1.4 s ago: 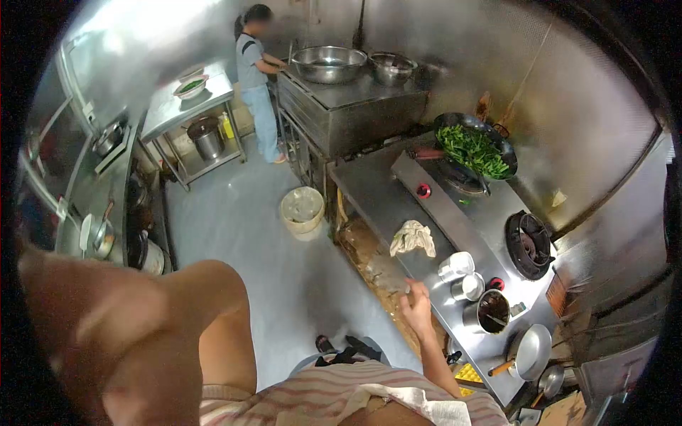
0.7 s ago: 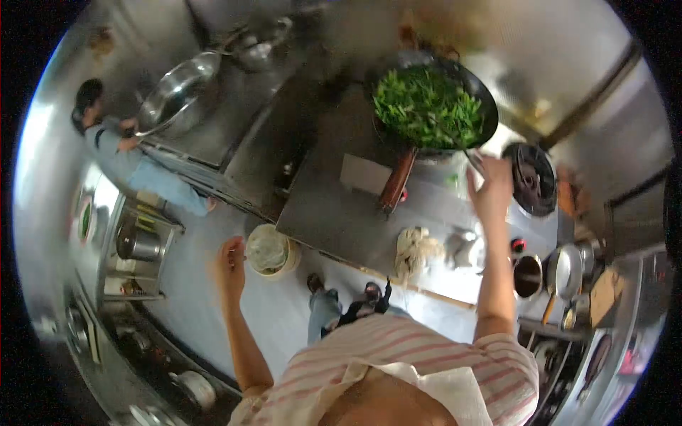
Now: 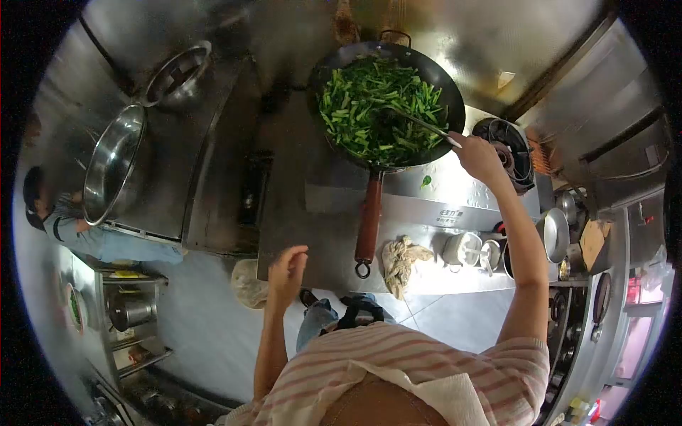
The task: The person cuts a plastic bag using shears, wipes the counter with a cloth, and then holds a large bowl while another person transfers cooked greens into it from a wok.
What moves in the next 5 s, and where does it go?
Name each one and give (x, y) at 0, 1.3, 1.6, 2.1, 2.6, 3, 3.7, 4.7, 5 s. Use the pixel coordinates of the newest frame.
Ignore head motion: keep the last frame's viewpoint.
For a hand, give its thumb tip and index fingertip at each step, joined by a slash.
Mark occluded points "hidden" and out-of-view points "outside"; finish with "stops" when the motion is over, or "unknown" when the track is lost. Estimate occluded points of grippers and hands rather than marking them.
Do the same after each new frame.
large stainless steel bowl: (115, 164) (115, 164) (115, 166) (109, 214) (110, 335) (129, 321) (228, 303) (293, 264) (295, 261)
long metal spatula: (424, 125) (438, 127) (455, 140) (461, 125) (460, 93) (473, 108) (436, 161) (430, 157) (430, 157)
left hand: (303, 256)/(304, 249) (117, 206)/(130, 205) (116, 191)/(119, 198) (92, 263)/(94, 259) (116, 381)/(116, 380) (144, 383)/(147, 387) (187, 369)/(178, 362) (247, 319)/(247, 312) (247, 317)/(248, 310)
right hand: (458, 150)/(452, 134) (483, 165)/(483, 150) (483, 174)/(484, 157) (493, 176)/(495, 160) (488, 139)/(491, 121) (495, 160)/(497, 141) (451, 180)/(445, 180) (303, 288)/(300, 282) (305, 290)/(301, 285)

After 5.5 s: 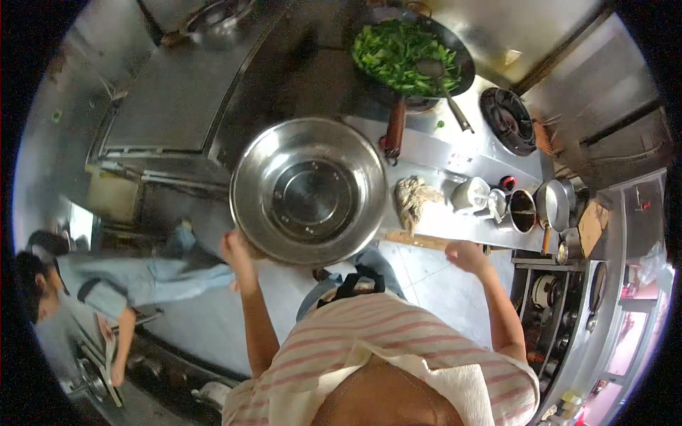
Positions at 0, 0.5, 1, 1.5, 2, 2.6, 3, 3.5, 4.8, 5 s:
long metal spatula: (448, 97) (457, 97) (482, 79) (457, 45) (458, 66) (414, 15) (486, 54) (472, 65) (449, 96) (448, 96)
chopped leafy greens: (403, 58) (403, 58) (414, 62) (401, 66) (407, 67) (400, 75) (409, 71) (401, 75) (396, 70) (395, 69)
left hand: (230, 233)/(228, 231) (374, 148)/(371, 149) (400, 138)/(400, 140) (401, 137)/(396, 132) (402, 139)/(397, 133) (400, 139)/(392, 134) (403, 138)/(397, 134) stops
right hand: (449, 255)/(449, 254) (457, 109)/(467, 119) (500, 93)/(501, 92) (490, 51)/(489, 46) (499, 86)/(490, 69) (450, 12)/(441, 5) (532, 66)/(520, 47) (498, 75)/(495, 67) (469, 110)/(467, 108) (467, 111)/(464, 111)

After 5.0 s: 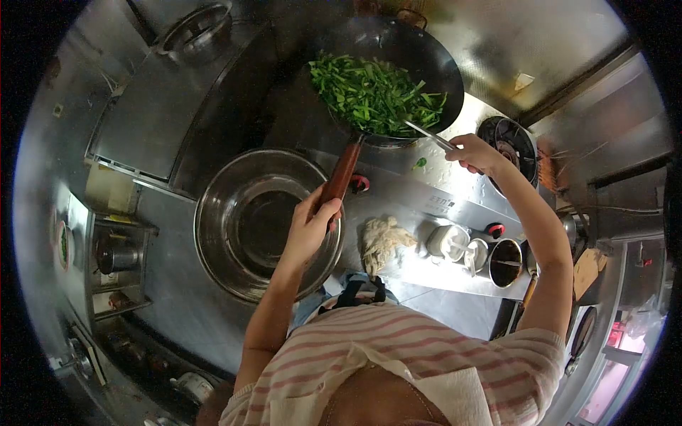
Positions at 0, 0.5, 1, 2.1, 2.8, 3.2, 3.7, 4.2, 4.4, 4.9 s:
long metal spatula: (429, 134) (426, 128) (441, 102) (437, 112) (408, 102) (276, 204) (269, 177) (252, 268) (270, 255) (322, 158)
chopped leafy greens: (374, 95) (373, 93) (375, 88) (368, 94) (318, 88) (237, 244) (250, 240) (248, 240) (249, 243) (260, 231)
left hand: (338, 199)/(342, 192) (337, 201)/(340, 191) (273, 214)/(280, 205) (211, 276)/(206, 273) (211, 275)/(210, 269) (211, 276)/(212, 267) (211, 275)/(211, 268) (208, 278)/(210, 269) (206, 281)/(211, 272) (207, 271)/(206, 267)
right hand: (447, 158)/(446, 154) (448, 155)/(450, 155) (470, 136)/(472, 138) (461, 138)/(465, 142) (474, 152)/(473, 137) (315, 197)/(304, 182) (340, 172)/(325, 146) (309, 286)/(324, 306) (304, 264)/(308, 290) (376, 228)/(366, 219)

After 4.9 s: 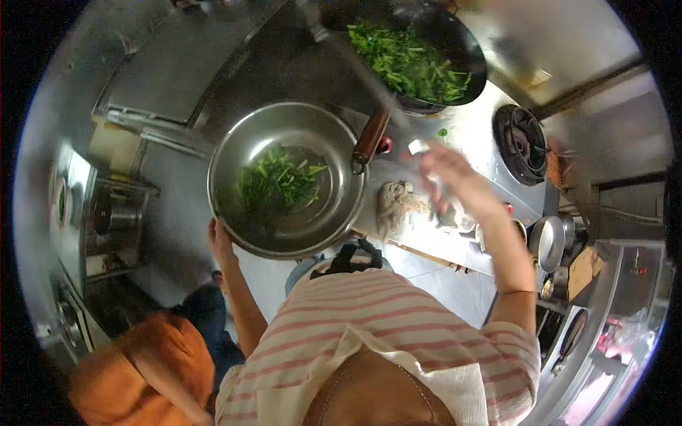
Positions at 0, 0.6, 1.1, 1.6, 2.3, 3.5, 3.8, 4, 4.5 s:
long metal spatula: (378, 91) (489, 65) (451, 59) (447, 54) (447, 67) (474, 60) (478, 38) (408, 69) (385, 51)
right hand: (425, 158)/(410, 156) (509, 74)/(522, 74) (474, 73)/(484, 68) (471, 68)/(482, 64) (473, 82)/(486, 82) (502, 85)/(515, 95) (522, 67)/(531, 77) (471, 80)/(482, 70) (450, 57)/(462, 43)

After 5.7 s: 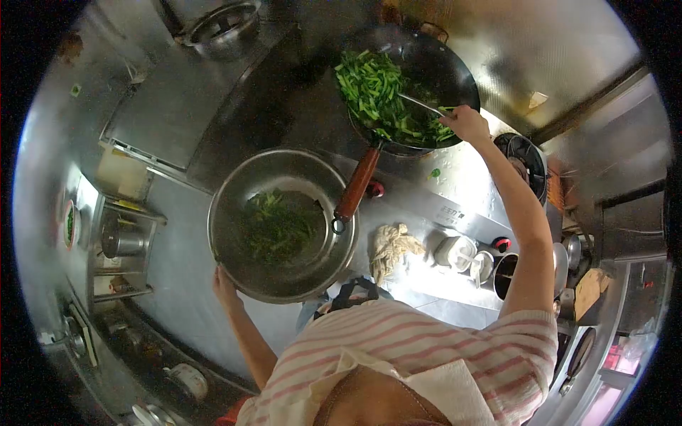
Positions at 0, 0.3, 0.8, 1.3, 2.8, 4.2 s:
long metal spatula: (422, 105) (424, 113) (438, 115) (457, 123) (506, 102) (429, 81)
left hand: (219, 267)/(223, 261) (220, 269)/(220, 264) (219, 267)/(220, 263) (218, 268)/(219, 263) (227, 244)/(219, 243) (223, 250)/(217, 249)
right hand: (442, 120)/(456, 123) (442, 132)/(458, 134) (459, 130)/(470, 142) (476, 138)/(488, 148) (544, 119)/(554, 104) (438, 85)/(448, 63)

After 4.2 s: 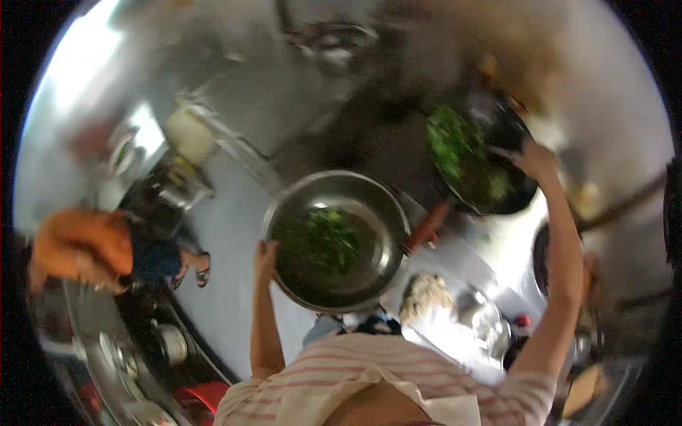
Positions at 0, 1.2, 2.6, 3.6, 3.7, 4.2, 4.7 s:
long metal spatula: (505, 153) (496, 166) (493, 161) (488, 176) (489, 177) (518, 175) (441, 211)
right hand: (512, 159)/(524, 141) (519, 181)/(530, 185) (514, 178)/(527, 178) (503, 195)/(520, 208) (505, 197)/(523, 213) (536, 205)/(546, 222) (491, 241)/(509, 234)

